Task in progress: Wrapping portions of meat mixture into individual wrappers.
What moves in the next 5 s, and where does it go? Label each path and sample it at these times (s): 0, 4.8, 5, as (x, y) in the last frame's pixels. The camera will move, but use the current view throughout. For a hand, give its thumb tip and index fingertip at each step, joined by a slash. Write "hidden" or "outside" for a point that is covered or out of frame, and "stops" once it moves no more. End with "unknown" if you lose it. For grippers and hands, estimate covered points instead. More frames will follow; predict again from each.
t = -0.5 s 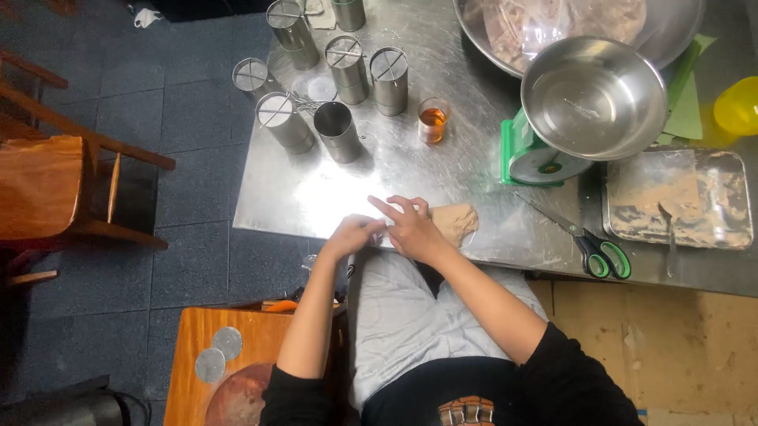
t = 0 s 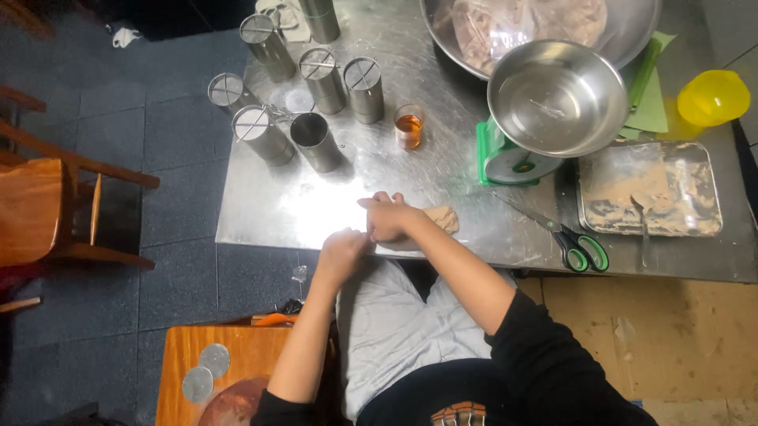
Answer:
left hand: (361, 251)/(365, 244) (383, 240)/(385, 242) (368, 242)/(368, 245)

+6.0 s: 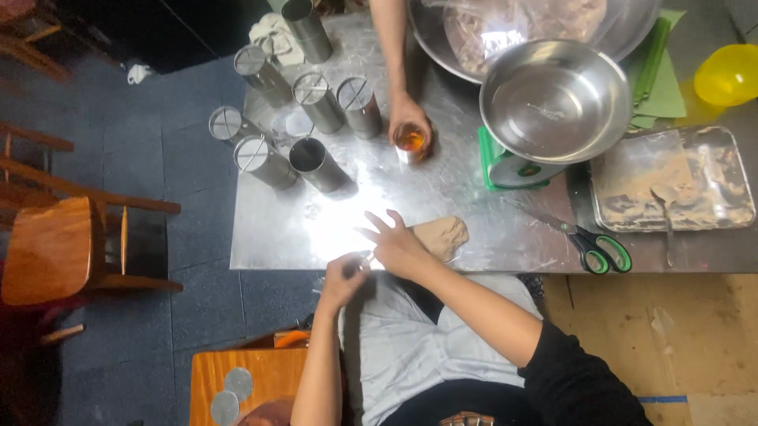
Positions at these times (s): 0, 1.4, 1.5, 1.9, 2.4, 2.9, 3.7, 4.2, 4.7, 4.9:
meat paste portion in clear plastic wrapper: (435, 239) (437, 239) (436, 239) (433, 238) (434, 238) (431, 240) (414, 224) (418, 217) (412, 219) (410, 221)
left hand: (377, 265)/(368, 265) (375, 260)/(374, 267) (375, 259)/(369, 268) (366, 266)/(365, 265) (380, 250)/(382, 260) (365, 267)/(369, 266) (368, 233)/(367, 238) (363, 234)/(371, 230) (390, 224)/(390, 209) (400, 218)/(390, 212)
right hand: (382, 248)/(384, 254) (388, 255)/(382, 257) (386, 258)/(382, 260) (377, 264)/(377, 264) (379, 269)/(377, 259) (374, 260)/(379, 266) (412, 224)/(405, 207) (392, 220)/(392, 214) (397, 206)/(405, 208) (400, 207)/(407, 204)

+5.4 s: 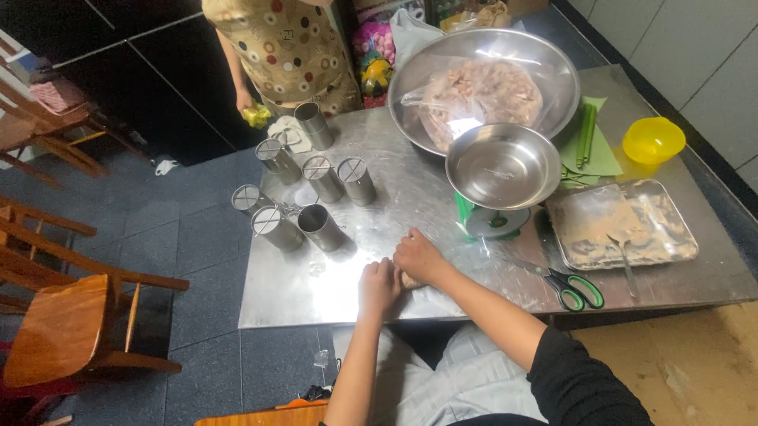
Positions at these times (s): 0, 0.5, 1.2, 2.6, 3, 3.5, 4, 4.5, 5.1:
left hand: (398, 269)/(389, 271) (390, 275)/(385, 268) (391, 275)/(385, 268) (378, 294)/(380, 291) (375, 307)/(375, 295) (378, 294)/(377, 298) (369, 296)/(371, 299) stops
right hand: (396, 262)/(402, 259) (393, 264)/(397, 265) (416, 260)/(419, 262) (410, 270)/(399, 269) (381, 288)/(378, 264) (480, 285)/(466, 250) (493, 280)/(492, 257) (492, 269)/(495, 263) (516, 252)/(523, 268)

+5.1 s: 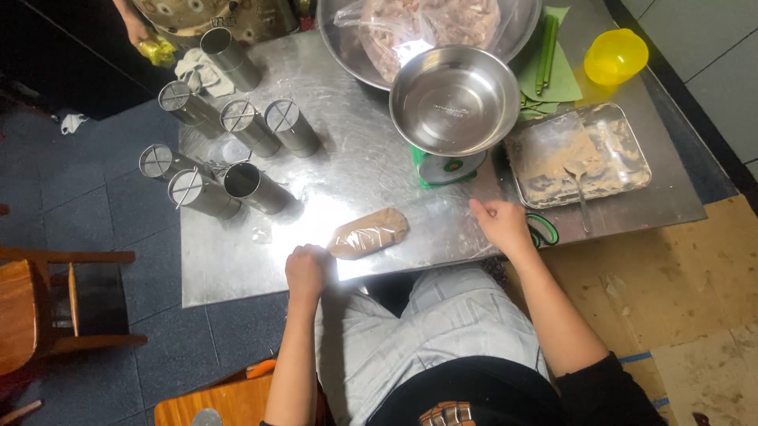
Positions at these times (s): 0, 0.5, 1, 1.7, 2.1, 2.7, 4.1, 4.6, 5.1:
left hand: (319, 257)/(322, 259) (319, 260)/(322, 261) (320, 259)/(322, 261) (332, 274)/(327, 267) (329, 257)/(329, 260) (317, 263)/(316, 263) (362, 236)/(361, 236) stops
right hand: (470, 202)/(477, 217) (449, 201)/(456, 202) (453, 206)/(459, 211) (377, 292)/(374, 286) (372, 312)/(369, 310) (392, 298)/(390, 296) (388, 219)/(391, 222) (376, 225)/(376, 224) (373, 220)/(379, 219)

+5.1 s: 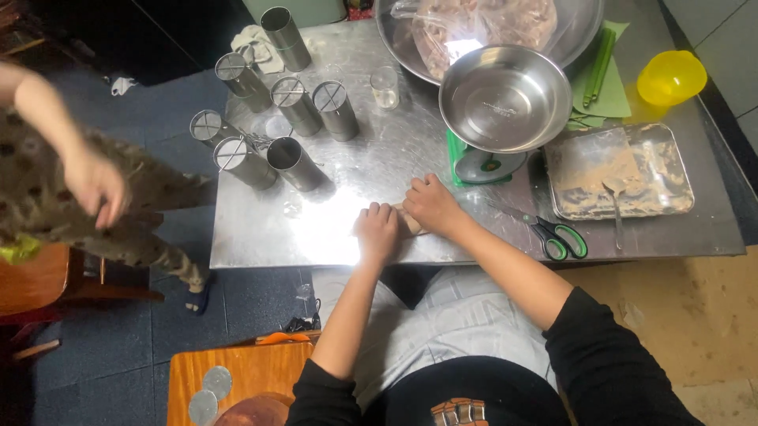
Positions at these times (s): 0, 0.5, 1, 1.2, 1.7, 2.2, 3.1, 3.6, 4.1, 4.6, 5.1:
left hand: (393, 215)/(392, 214) (395, 221)/(392, 222) (406, 222)/(403, 222) (409, 228)/(405, 228) (413, 229)/(412, 227) (381, 257)/(384, 252) (347, 245)/(343, 234) (354, 240)/(355, 244) (350, 239)/(346, 247) (354, 242)/(355, 239) (349, 254)/(347, 240)
right hand: (406, 206)/(412, 206) (425, 205)/(431, 210) (448, 202)/(451, 205) (462, 199)/(466, 202) (509, 191)/(511, 193) (411, 275)/(409, 252) (392, 256)/(385, 223) (359, 234)/(358, 229) (361, 237)/(358, 235) stops

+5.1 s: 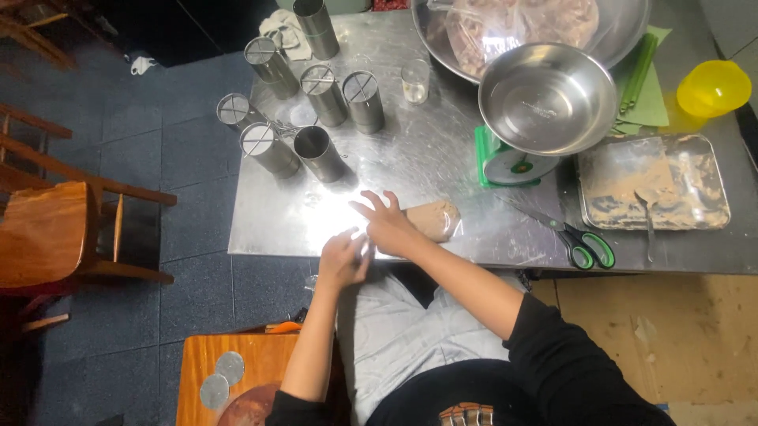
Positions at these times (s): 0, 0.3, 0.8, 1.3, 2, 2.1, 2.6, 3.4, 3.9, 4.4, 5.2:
meat paste portion in clear plastic wrapper: (424, 222) (426, 224) (425, 225) (426, 225) (418, 226) (418, 227) (420, 227) (414, 216) (405, 229) stops
open steel cylinder mold: (320, 154) (320, 154) (320, 154) (320, 154) (320, 154) (320, 152) (361, 188) (357, 181) stops
left hand: (368, 251)/(367, 237) (365, 245)/(367, 241) (372, 250)/(363, 232) (364, 244)/(369, 239) (369, 249)/(371, 248) (367, 247)/(369, 246) (371, 260)/(371, 247) (374, 225)/(361, 222) (355, 247)/(348, 247) stops
right hand: (377, 232)/(374, 233) (375, 240)/(377, 241) (374, 243)/(374, 243) (373, 242)/(377, 240) (328, 176)/(314, 144) (322, 162)/(324, 150) (370, 208)/(368, 178) (470, 221)/(465, 226) (478, 197)/(478, 207) (391, 254)/(393, 238) (416, 222)/(396, 207)

